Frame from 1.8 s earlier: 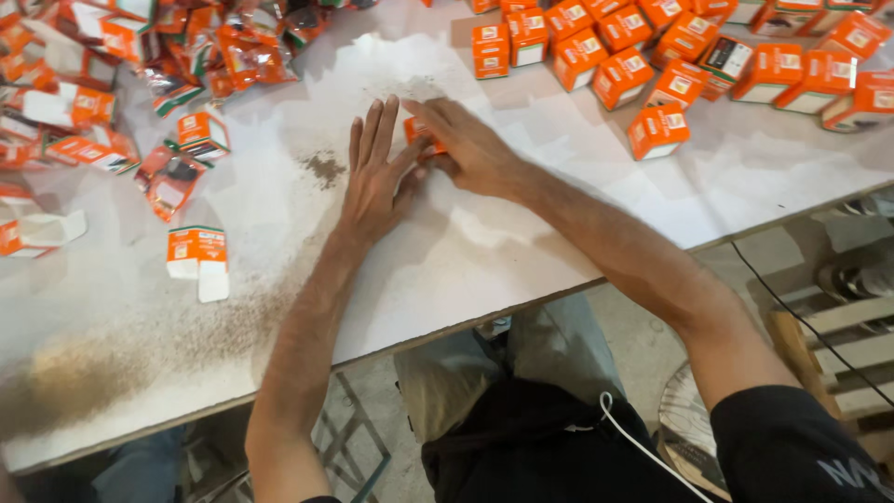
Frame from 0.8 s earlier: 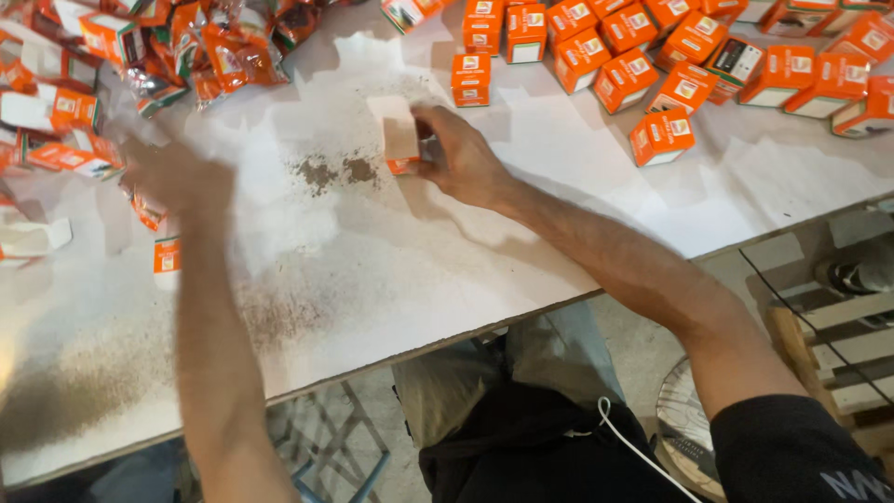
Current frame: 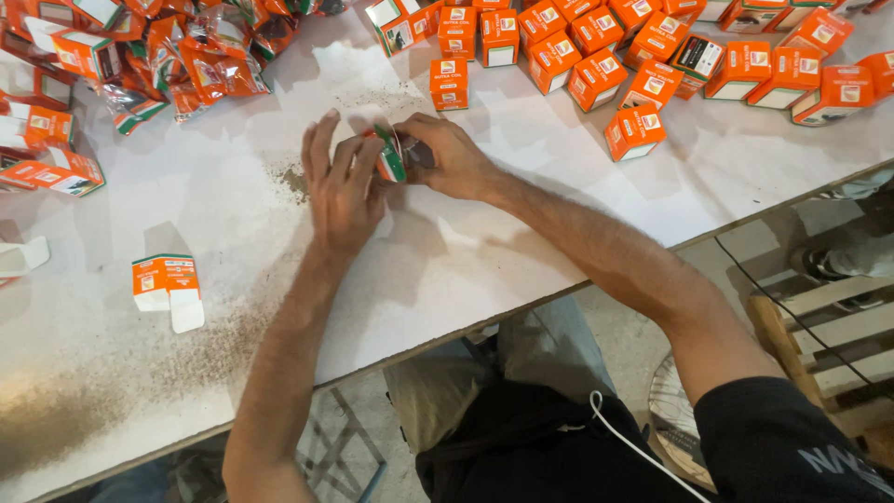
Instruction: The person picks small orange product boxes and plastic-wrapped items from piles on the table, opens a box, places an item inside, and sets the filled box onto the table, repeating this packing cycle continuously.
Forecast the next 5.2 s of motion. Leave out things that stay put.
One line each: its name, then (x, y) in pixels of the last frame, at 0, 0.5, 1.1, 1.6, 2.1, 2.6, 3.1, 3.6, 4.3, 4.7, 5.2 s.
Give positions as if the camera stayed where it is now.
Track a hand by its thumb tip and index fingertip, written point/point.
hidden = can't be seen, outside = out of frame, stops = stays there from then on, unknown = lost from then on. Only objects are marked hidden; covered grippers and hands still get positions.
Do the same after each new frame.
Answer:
small orange box: (448, 84) (448, 84) (448, 84) (448, 84) (448, 84) (448, 84) (477, 49) (484, 6) stops
small orange box: (390, 156) (393, 159) (382, 160) (396, 159) (391, 159) (398, 164) (450, 102) (501, 42) stops
small orange box: (402, 21) (402, 21) (402, 21) (402, 21) (402, 21) (402, 21) (402, 21) (396, 10) (396, 82) (387, 88) (385, 130)
left hand: (392, 167)/(381, 139) (376, 149)/(332, 122) (348, 148)/(365, 157) (376, 164)/(386, 130) (388, 174)/(386, 162) (390, 186)/(387, 170) (367, 183)/(351, 154) (402, 31)/outside outside (295, 35)/(262, 19) (330, 189)/(323, 139)
right hand: (400, 180)/(389, 135) (405, 181)/(391, 141) (405, 179)/(382, 142) (409, 180)/(411, 141) (401, 181)/(407, 138) (402, 181)/(378, 119) (466, 75)/(483, 16) (426, 131)/(415, 90) (397, 127)/(405, 66) (394, 129)/(404, 64) (404, 162)/(388, 113)

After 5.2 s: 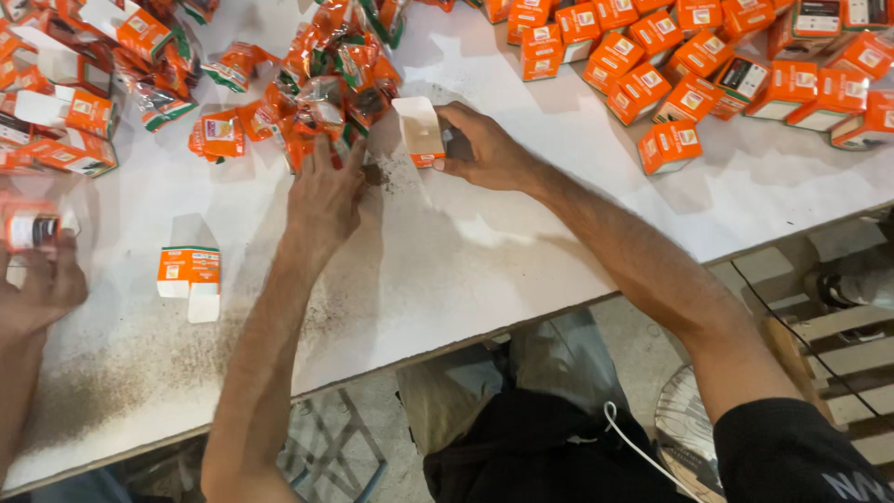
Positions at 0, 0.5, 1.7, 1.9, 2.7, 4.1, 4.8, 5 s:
small orange box: (422, 136) (436, 152) (417, 148) (416, 151) (429, 152) (428, 161) (510, 64) (510, 64)
small orange box: (190, 272) (190, 272) (190, 272) (190, 272) (190, 272) (190, 272) (362, 155) (396, 129)
orange plastic-wrapped item: (313, 147) (414, 151) (413, 149) (416, 151) hidden hidden hidden hidden
left hand: (358, 190)/(356, 140) (417, 175)/(416, 152) (423, 147)/(422, 127) (396, 149)/(414, 132) (422, 162)/(427, 143) (427, 208)/(438, 173) (383, 214)/(404, 186) (344, 92)/(334, 49)
right hand: (435, 168)/(423, 119) (438, 183)/(430, 137) (444, 181)/(428, 138) (443, 179)/(427, 139) (433, 175)/(446, 126) (442, 181)/(417, 127) (412, 210)/(396, 151) (452, 151)/(430, 120)

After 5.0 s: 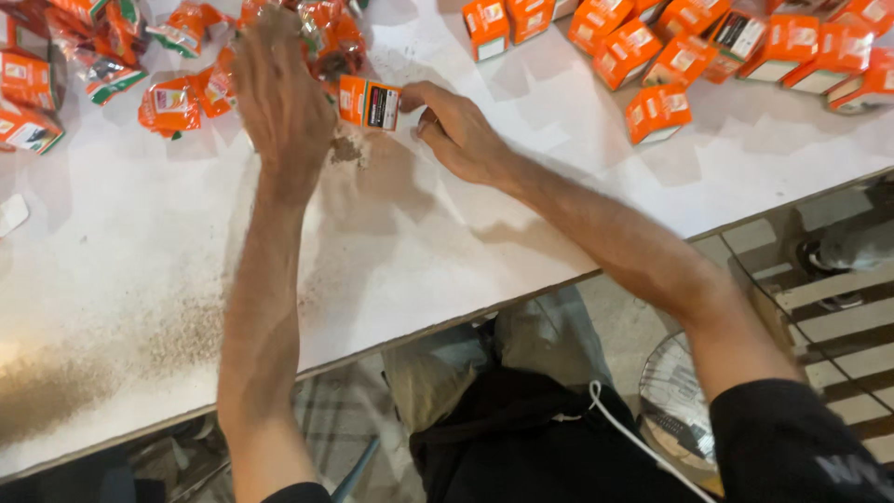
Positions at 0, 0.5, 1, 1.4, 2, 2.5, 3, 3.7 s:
small orange box: (369, 103) (384, 113) (385, 120) (392, 122) (390, 132) (389, 131) (395, 134) (405, 134)
orange plastic-wrapped item: hidden (303, 106) (349, 134) (399, 126) (389, 129) (388, 130) hidden hidden
left hand: (307, 62)/(291, 12) (320, 113)/(294, 81) (372, 149)/(340, 153) (398, 141)/(388, 112) (392, 124)/(365, 102) (356, 126)/(381, 117) (381, 114)/(381, 103) (398, 155)/(395, 143)
right hand: (428, 126)/(403, 92) (410, 138)/(391, 78) (393, 151)/(382, 87) (406, 170)/(406, 117) (406, 167)/(397, 101) (420, 161)/(398, 119) (413, 162)/(401, 127) (401, 166)/(412, 110)

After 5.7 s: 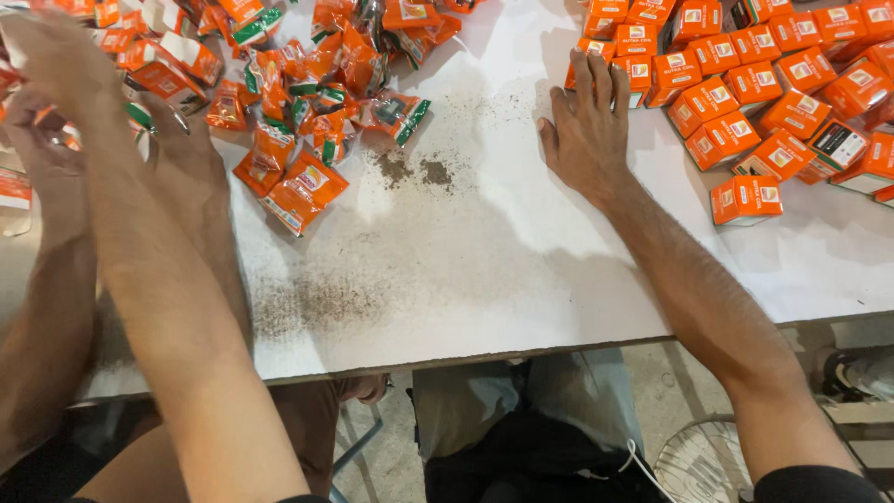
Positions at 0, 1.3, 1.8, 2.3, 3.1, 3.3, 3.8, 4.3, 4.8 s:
small orange box: hidden hidden hidden (279, 140) (472, 167) (489, 160) (497, 167) (495, 171) (483, 175)
orange plastic-wrapped item: (303, 191) (430, 144) (436, 155) (436, 155) (436, 155) (450, 143) (481, 179) (508, 183) (490, 182)
orange plastic-wrapped item: (395, 116) (494, 114) (507, 118) (509, 121) (545, 128) stops
left hand: outside (345, 22)/(335, 26) (341, 82)/(337, 79) (300, 181)/(253, 158) (467, 176)/(426, 116) (447, 151)/(422, 98) (466, 183)/(456, 163) (490, 170)/(490, 161) (478, 161)/(486, 147)
right hand: (542, 123)/(562, 96) (519, 134)/(529, 77) (501, 168)/(496, 112) (501, 161)/(498, 110) (483, 197)/(479, 137) (494, 188)/(495, 136) (495, 203)/(500, 160) (486, 208)/(492, 158) (493, 208)/(496, 154)

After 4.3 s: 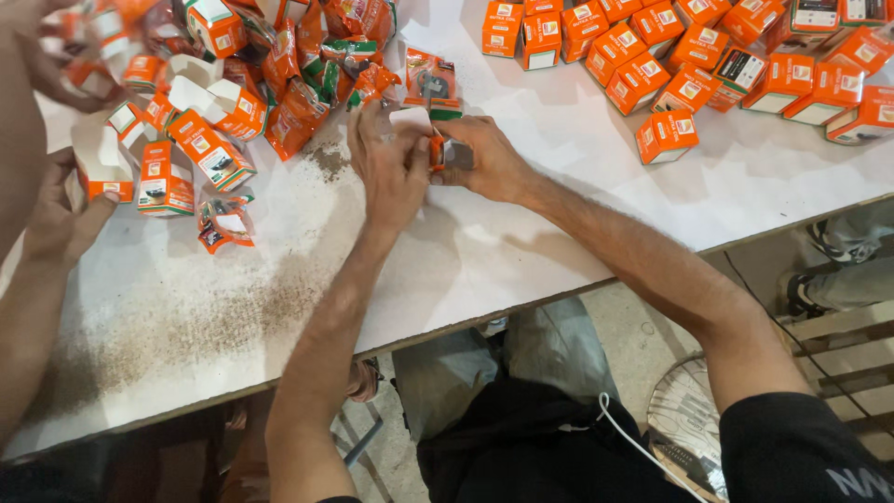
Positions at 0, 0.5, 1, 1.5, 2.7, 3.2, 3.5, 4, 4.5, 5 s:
small orange box: (430, 145) (422, 151) (424, 153) (428, 155) (543, 74) stops
small orange box: hidden hidden hidden hidden (433, 171) (465, 100) (447, 118) (457, 141) (437, 131) (434, 142)
orange plastic-wrapped item: (432, 81) (432, 81) (432, 81) (432, 81) (432, 81) (403, 75) (394, 131) (417, 119) (446, 116) (446, 126)
left hand: (427, 145)/(425, 137) (417, 140)/(422, 125) (420, 141)/(424, 134) (429, 169)/(426, 148) (431, 129)/(417, 93) (440, 101)/(428, 61) (414, 134)/(403, 111) (452, 143)/(437, 129) (447, 157)/(446, 148) (435, 139)/(427, 125)
right hand: (430, 184)/(427, 133) (437, 183)/(428, 128) (440, 179)/(435, 147) (434, 181)/(447, 137) (456, 141)/(425, 100) (460, 130)/(469, 78) (453, 149)/(451, 112) (450, 169)/(446, 128) (445, 172)/(438, 132) (440, 170)/(446, 107)

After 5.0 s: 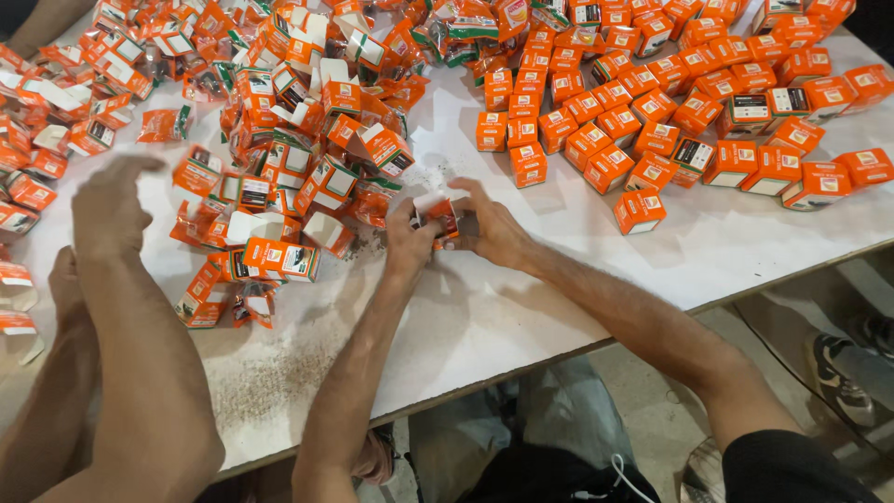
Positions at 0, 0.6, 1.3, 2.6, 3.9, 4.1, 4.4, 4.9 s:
small orange box: (440, 224) (441, 222) (438, 229) (538, 120) (551, 95) stops
small orange box: (330, 233) (330, 233) (330, 233) (324, 232) (448, 228) (449, 233) (441, 227) (435, 228)
orange plastic-wrapped item: (370, 205) (370, 205) (370, 205) (370, 205) (442, 219) (449, 226) (444, 224) (434, 229)
left hand: (441, 220)/(434, 209) (433, 214)/(436, 209) (438, 219)/(438, 212) (352, 247)/(330, 219) (448, 233)/(441, 211) (445, 222)/(445, 214) (439, 224)/(432, 207) (421, 224)/(432, 223)
right hand: (445, 247)/(448, 195) (447, 250)/(451, 206) (449, 250)/(443, 216) (461, 209)/(479, 153) (448, 256)/(446, 219) (448, 257)/(447, 219) (448, 255)/(451, 210) (454, 253)/(440, 220)

